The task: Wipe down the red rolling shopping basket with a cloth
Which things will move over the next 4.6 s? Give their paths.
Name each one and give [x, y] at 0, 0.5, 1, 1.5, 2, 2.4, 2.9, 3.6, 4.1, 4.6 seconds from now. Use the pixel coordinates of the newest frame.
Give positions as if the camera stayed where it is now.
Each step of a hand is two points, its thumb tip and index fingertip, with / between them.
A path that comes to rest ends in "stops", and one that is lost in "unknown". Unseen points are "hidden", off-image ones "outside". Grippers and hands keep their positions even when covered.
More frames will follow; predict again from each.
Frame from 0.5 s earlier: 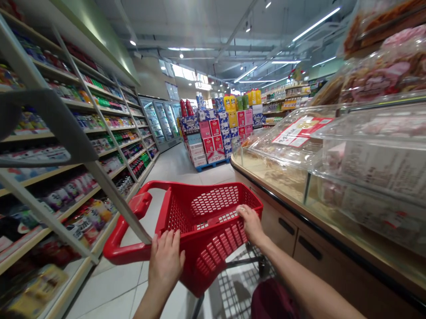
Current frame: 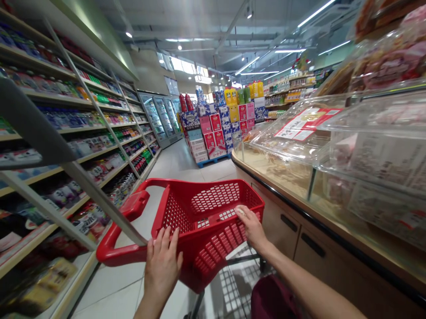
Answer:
red rolling shopping basket: [202, 227] [201, 230] [202, 229] [200, 232] [202, 234] [202, 233] [198, 237] [198, 231] [199, 229] [198, 232]
small white cloth: [238, 211] [252, 216] [264, 222] [249, 216] [234, 232] [223, 239] [208, 261] [166, 265] [178, 265] [203, 241]
left hand: [177, 250]/[177, 230] [181, 255]/[181, 232] [175, 254]/[177, 233] [173, 255]/[175, 233] [181, 256]/[180, 233] [183, 259]/[182, 234] [154, 270]/[157, 246] [128, 275]/[138, 240] [127, 275]/[137, 241] [130, 269]/[134, 240]

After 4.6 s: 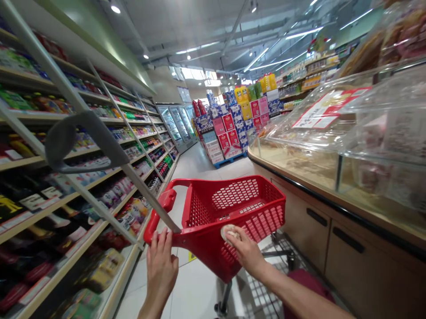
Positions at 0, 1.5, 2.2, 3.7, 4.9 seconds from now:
small white cloth: [228, 232] [274, 226] [291, 225] [278, 198] [255, 202]
left hand: [170, 252]/[171, 228] [202, 238]/[204, 222] [204, 238]/[204, 222] [207, 239]/[207, 222] [218, 238]/[217, 222]
right hand: [238, 242]/[227, 235] [283, 234]/[271, 226] [298, 224]/[288, 215] [274, 209]/[266, 202] [256, 212]/[247, 205]

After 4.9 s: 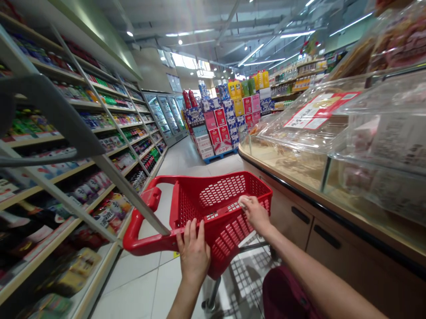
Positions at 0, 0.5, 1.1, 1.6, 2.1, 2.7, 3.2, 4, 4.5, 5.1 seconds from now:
red rolling shopping basket: [213, 220] [213, 222] [212, 222] [211, 222] [212, 224] [209, 233] [209, 233] [223, 266] [225, 261] [220, 257]
small white cloth: [243, 201] [243, 205] [191, 226] [185, 231] [189, 252] [143, 224] [143, 233] [129, 259] [139, 242] [191, 261]
left hand: [203, 240]/[203, 222] [212, 244]/[208, 223] [160, 253]/[158, 233] [163, 256]/[165, 233] [156, 266]/[165, 234] [157, 266]/[164, 235] [161, 266]/[166, 235] [168, 313]/[173, 267] [167, 296]/[172, 287] [192, 279]/[194, 263]
right hand: [244, 212]/[235, 204] [241, 216]/[232, 206] [205, 236]/[189, 225] [201, 241]/[184, 230] [198, 264]/[182, 264] [154, 228]/[136, 229] [151, 231]/[131, 234] [145, 263]/[112, 264] [163, 259]/[124, 263] [206, 275]/[184, 276]

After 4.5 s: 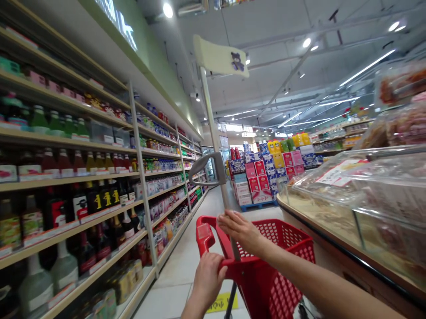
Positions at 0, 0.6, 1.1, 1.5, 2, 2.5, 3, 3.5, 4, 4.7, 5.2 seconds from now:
red rolling shopping basket: [260, 257] [256, 254] [242, 249] [236, 249] [235, 254] [230, 257] [227, 256] [232, 254] [234, 253] stops
small white cloth: [222, 219] [239, 247] [250, 244] [239, 236] [214, 238] [224, 243] [213, 242] [226, 246] [240, 241] [210, 244] [244, 243]
left hand: [224, 265]/[226, 264] [238, 262]/[239, 255] [228, 245]/[226, 237] [239, 247]/[238, 231] [219, 241]/[222, 235] [229, 248]/[231, 238] [216, 250]/[219, 239] [225, 253]/[228, 242] [235, 249]/[238, 239] [217, 255]/[219, 241] [238, 250]/[243, 234]
right hand: [229, 232]/[217, 224] [247, 261]/[235, 253] [255, 247]/[245, 241] [240, 225]/[236, 220] [247, 225]/[248, 215] [284, 242]/[279, 247] [243, 239]/[240, 235] [249, 238]/[246, 241] [252, 239]/[247, 240] [255, 240]/[250, 239] [256, 240]/[251, 240]

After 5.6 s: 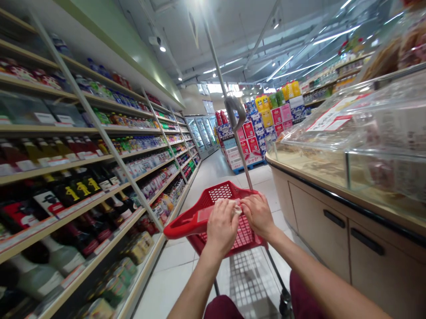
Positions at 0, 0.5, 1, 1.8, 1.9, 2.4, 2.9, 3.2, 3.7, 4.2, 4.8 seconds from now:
small white cloth: [236, 208] [236, 206] [229, 204] [235, 206] [219, 206] [199, 212] [195, 213] [211, 208] [199, 211] [208, 208] [227, 204]
left hand: [234, 214]/[235, 204] [230, 211]/[231, 204] [225, 209]/[227, 202] [228, 211]/[230, 203] [218, 213]/[219, 205] [207, 212]/[208, 205] [203, 216]/[203, 208] [211, 214]/[212, 205] [206, 214]/[206, 206] [215, 212]/[215, 205] [222, 209]/[223, 201]

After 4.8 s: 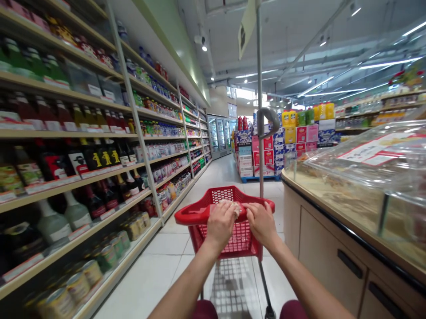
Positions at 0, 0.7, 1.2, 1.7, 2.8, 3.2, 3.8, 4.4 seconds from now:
red rolling shopping basket: [226, 222] [230, 220] [228, 222] [223, 224] [231, 231] [234, 233] [235, 234] [232, 232]
small white cloth: [236, 210] [206, 212] [247, 214] [259, 219] [205, 232] [187, 235] [217, 233] [198, 234]
left hand: [230, 213]/[232, 206] [204, 213]/[206, 214] [253, 227]/[257, 217] [251, 226]/[254, 217] [211, 235]/[214, 227] [192, 239]/[197, 230] [206, 241]/[212, 231] [204, 238]/[209, 228]
right hand: [249, 209]/[242, 207] [255, 209]/[252, 204] [261, 214]/[252, 208] [267, 218]/[259, 213] [273, 220]/[272, 215] [260, 226]/[259, 221] [259, 228]/[256, 222] [276, 216]/[274, 211]

